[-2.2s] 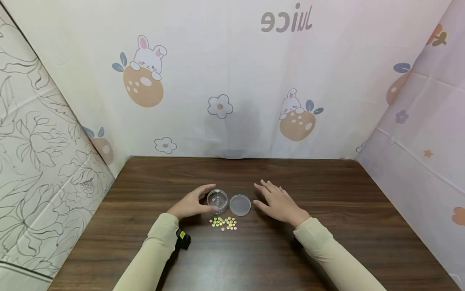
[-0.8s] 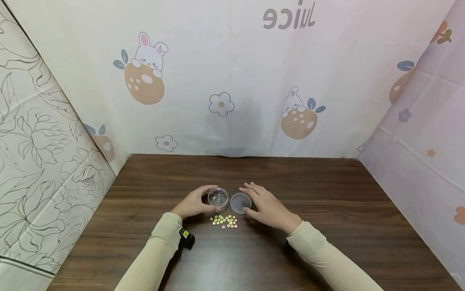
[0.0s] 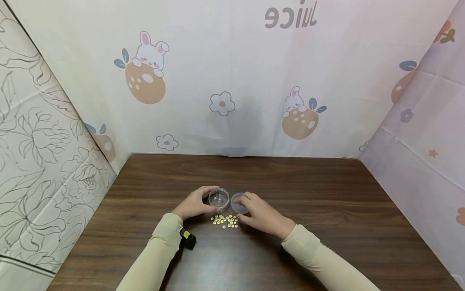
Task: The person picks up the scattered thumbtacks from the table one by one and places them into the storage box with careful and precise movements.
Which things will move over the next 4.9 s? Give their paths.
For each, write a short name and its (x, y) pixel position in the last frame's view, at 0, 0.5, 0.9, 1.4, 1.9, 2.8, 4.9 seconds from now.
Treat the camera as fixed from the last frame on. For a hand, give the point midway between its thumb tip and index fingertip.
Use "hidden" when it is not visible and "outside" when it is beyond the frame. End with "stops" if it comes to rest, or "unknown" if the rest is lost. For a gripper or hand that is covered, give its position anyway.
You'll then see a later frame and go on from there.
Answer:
gold thumbtack: (236, 220) (236, 220) (237, 219) (236, 219) (236, 218) (231, 202) hidden
right hand: (243, 211) (245, 218) (244, 220) (243, 220) (245, 219) (238, 205) (241, 214)

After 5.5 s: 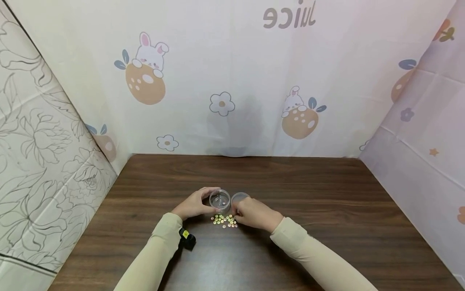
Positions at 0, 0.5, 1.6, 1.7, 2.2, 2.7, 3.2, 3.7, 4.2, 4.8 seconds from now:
gold thumbtack: (234, 217) (234, 216) (228, 202) (227, 201) (224, 201) (221, 201) hidden hidden hidden hidden
right hand: (242, 218) (242, 218) (235, 203) (234, 203) (230, 203) (228, 202) (227, 202) (233, 205) (240, 213) (245, 222)

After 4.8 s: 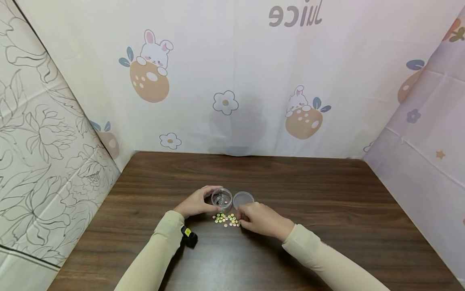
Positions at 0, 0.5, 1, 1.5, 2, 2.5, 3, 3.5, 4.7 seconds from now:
gold thumbtack: (238, 225) (237, 224) (238, 224) (238, 221) (235, 213) (230, 201) (225, 200) (224, 200) hidden
right hand: (247, 222) (247, 226) (247, 226) (247, 221) (244, 214) (237, 203) (233, 201) (231, 201) (242, 214)

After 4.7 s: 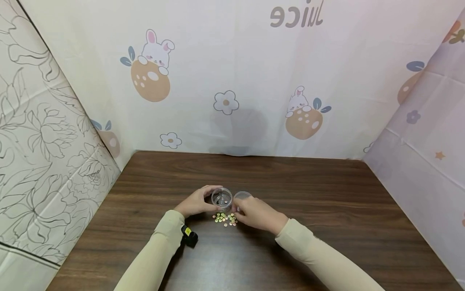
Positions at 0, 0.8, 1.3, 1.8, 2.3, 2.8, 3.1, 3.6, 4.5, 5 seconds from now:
gold thumbtack: (236, 221) (237, 221) (237, 221) (236, 218) (233, 210) (229, 203) (225, 200) (224, 200) hidden hidden
right hand: (242, 214) (244, 222) (245, 221) (244, 219) (240, 211) (236, 205) (233, 201) (231, 201) (236, 202) unknown

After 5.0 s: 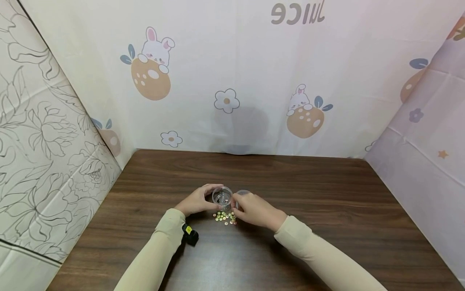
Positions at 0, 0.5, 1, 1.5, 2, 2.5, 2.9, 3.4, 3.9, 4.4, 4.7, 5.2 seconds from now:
gold thumbtack: (235, 223) (235, 223) (234, 224) (235, 223) (236, 223) (236, 218) (234, 210) (229, 201) (225, 200) (224, 199) hidden hidden

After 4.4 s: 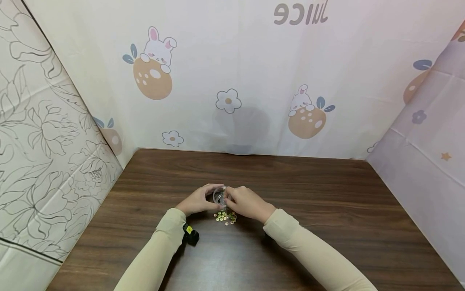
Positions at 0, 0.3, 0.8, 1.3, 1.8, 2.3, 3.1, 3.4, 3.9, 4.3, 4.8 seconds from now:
gold thumbtack: (235, 219) (235, 219) (235, 219) (235, 219) (236, 219) (237, 219) (236, 218) (236, 215) (235, 209) (232, 203) (228, 198)
right hand: (232, 201) (233, 199) (238, 205) (242, 211) (243, 216) (244, 217) (243, 215) (243, 214) (242, 210) (239, 205) (235, 200)

